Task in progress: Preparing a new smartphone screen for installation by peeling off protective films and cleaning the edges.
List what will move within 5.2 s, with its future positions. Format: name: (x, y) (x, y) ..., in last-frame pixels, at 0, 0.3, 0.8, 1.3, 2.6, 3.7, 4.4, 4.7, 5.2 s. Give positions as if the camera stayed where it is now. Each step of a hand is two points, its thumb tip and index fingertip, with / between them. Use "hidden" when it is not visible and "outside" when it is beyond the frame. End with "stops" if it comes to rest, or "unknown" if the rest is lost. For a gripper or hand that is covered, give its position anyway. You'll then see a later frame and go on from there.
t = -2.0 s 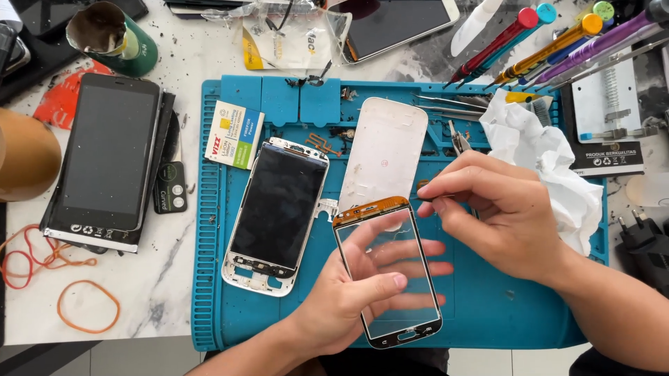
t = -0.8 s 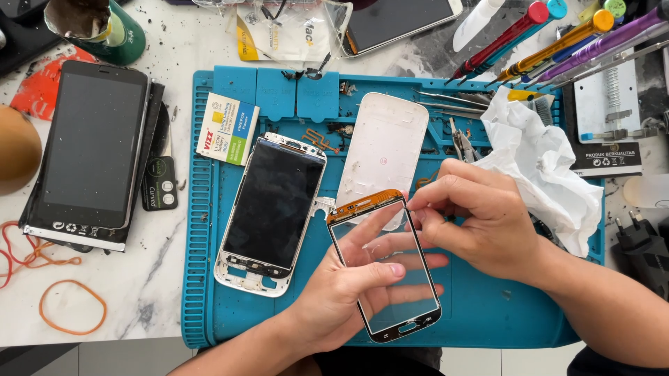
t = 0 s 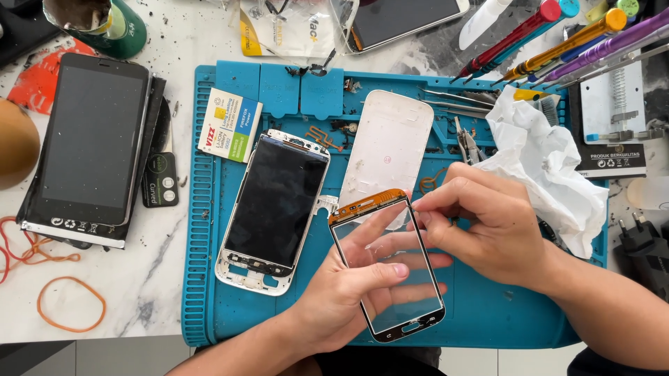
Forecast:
clear phone front glass with black border and orange top: (386, 265) (386, 265) (380, 262) (382, 254) (391, 238) (392, 249) (387, 238) stops
left hand: (407, 268)/(412, 202) (404, 267)/(407, 201) (399, 280)/(397, 191) (398, 276)/(391, 219) (399, 262)/(395, 198) (397, 266)/(402, 203) (390, 258)/(391, 196) (396, 260)/(393, 195) (398, 264)/(396, 201)
right hand: (427, 209)/(419, 209) (430, 213)/(422, 218) (435, 222)/(405, 227) (416, 239)/(399, 230) (432, 217)/(413, 215) (425, 216)/(405, 218) (427, 232)/(411, 214) (430, 227)/(414, 214) (423, 222)/(409, 214)

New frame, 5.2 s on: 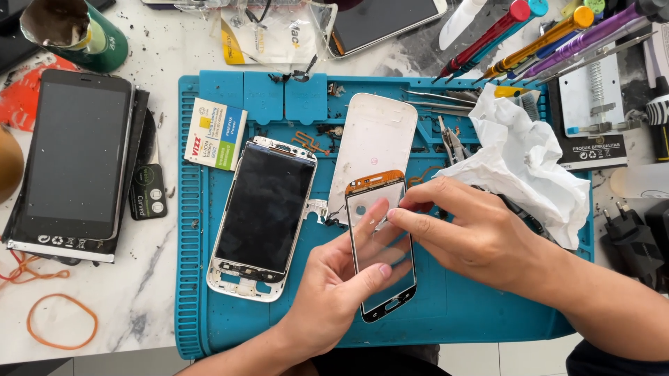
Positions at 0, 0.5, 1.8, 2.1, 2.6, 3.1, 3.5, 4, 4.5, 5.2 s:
clear phone front glass with black border and orange top: (380, 245) (375, 238) (382, 249) (423, 229) (424, 228) (418, 242) (415, 242) (432, 236) (430, 234) (432, 218)
left hand: (390, 266)/(385, 203) (384, 255)/(377, 197) (393, 251)/(395, 218) (436, 224)/(435, 216) (428, 222)/(435, 228) (414, 234)/(420, 255) (410, 238)/(411, 260) (424, 252)/(419, 266) (431, 255)/(416, 263) (417, 245)/(417, 238)
right hand: (412, 223)/(399, 216) (414, 219)/(409, 211) (435, 177)/(425, 170) (452, 212)/(429, 203) (436, 203)/(438, 212) (433, 214)/(439, 230) (430, 232)/(408, 205) (431, 211)/(443, 217) (429, 211)/(437, 209) (448, 200)/(431, 178)

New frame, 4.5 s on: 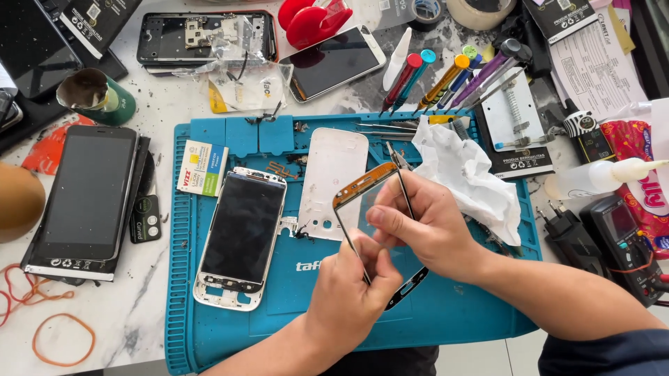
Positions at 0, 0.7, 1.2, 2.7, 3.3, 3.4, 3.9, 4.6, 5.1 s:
clear phone front glass with black border and orange top: (380, 236) (374, 219) (377, 222) (376, 242) (378, 258) (384, 262) (371, 264) (378, 267) (371, 268)
left hand: (386, 256)/(374, 264) (361, 240)/(364, 236) (374, 247)/(368, 240) (368, 249)/(327, 190) (368, 259)/(345, 204) (371, 263)/(350, 205) (367, 253)/(340, 208) (367, 253)/(345, 213) (356, 253)/(343, 213)
right hand: (372, 213)/(382, 213) (384, 203)/(373, 187) (400, 177)/(370, 197) (365, 201)/(378, 224) (371, 211)/(345, 195) (369, 210)/(350, 199) (365, 224)/(340, 198) (362, 221)/(342, 202) (361, 236)/(339, 204)

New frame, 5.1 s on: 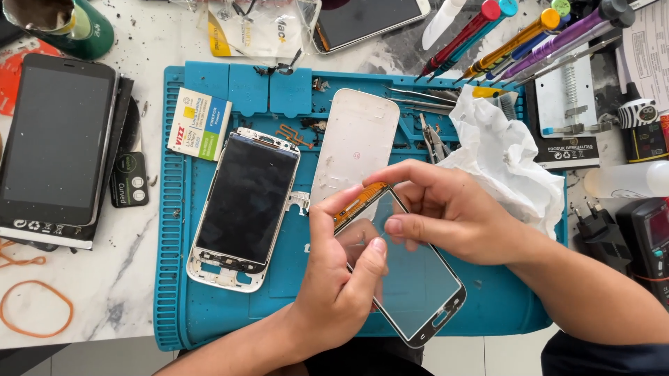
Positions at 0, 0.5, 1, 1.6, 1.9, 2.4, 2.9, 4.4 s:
clear phone front glass with black border and orange top: (397, 262) (396, 262) (404, 266) (401, 261) (401, 262) (399, 261) (377, 259) (373, 267)
left hand: (381, 243)/(368, 195) (372, 239)/(363, 195) (382, 243)/(369, 200) (379, 242)/(366, 201) (383, 257)/(368, 201) (385, 254)/(370, 199) (392, 245)/(362, 199) (355, 230)/(350, 197)
right hand: (389, 225)/(365, 184) (391, 234)/(359, 185) (395, 211)/(374, 195) (397, 204)/(366, 187) (386, 225)/(376, 192) (396, 202)/(372, 192) (391, 229)/(372, 195) (388, 224)/(373, 210)

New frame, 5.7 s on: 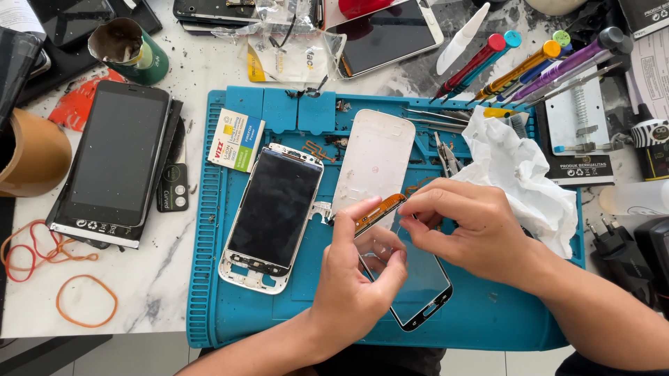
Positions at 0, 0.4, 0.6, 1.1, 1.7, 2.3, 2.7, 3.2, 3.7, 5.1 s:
clear phone front glass with black border and orange top: (401, 261) (403, 264) (399, 259) (396, 259) (384, 278) (390, 278) (399, 280) (412, 267) (416, 268) (424, 253)
left hand: (404, 255)/(386, 202) (405, 257)/(386, 204) (401, 251)/(379, 202) (395, 243)/(372, 200) (400, 242)/(359, 224) (390, 239)/(369, 223) (391, 251)/(381, 230) (394, 255)/(386, 232) (396, 256)/(386, 236) (400, 251)/(381, 198)
right hand: (404, 220)/(403, 217) (409, 214)/(409, 214) (431, 191)/(422, 199) (461, 232)/(454, 247) (423, 216)/(424, 219) (396, 252)/(395, 237) (402, 247)/(384, 218) (406, 220)/(393, 208) (406, 218)/(391, 203) (409, 222)/(424, 232)

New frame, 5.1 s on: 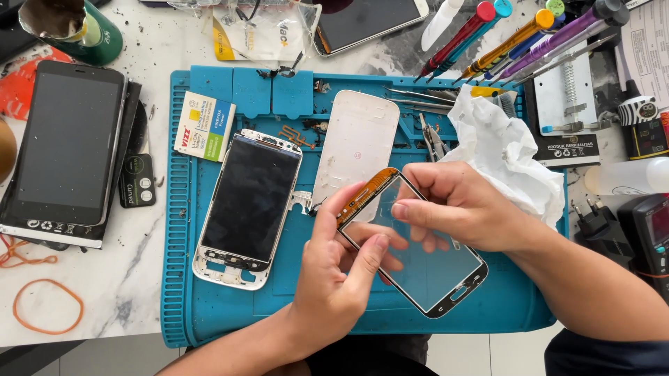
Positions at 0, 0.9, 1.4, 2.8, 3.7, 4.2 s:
clear phone front glass with black border and orange top: (411, 242) (407, 242) (393, 242) (391, 189) (410, 157) (410, 160)
left hand: (386, 241)/(366, 185) (389, 243)/(368, 186) (365, 231)/(355, 185) (427, 249)/(400, 159) (429, 236)/(409, 155) (442, 249)/(420, 162)
right hand: (395, 210)/(411, 220) (383, 208)/(418, 222) (407, 194)/(373, 170) (413, 176)/(378, 155) (458, 147)/(410, 124) (453, 150)/(405, 128)

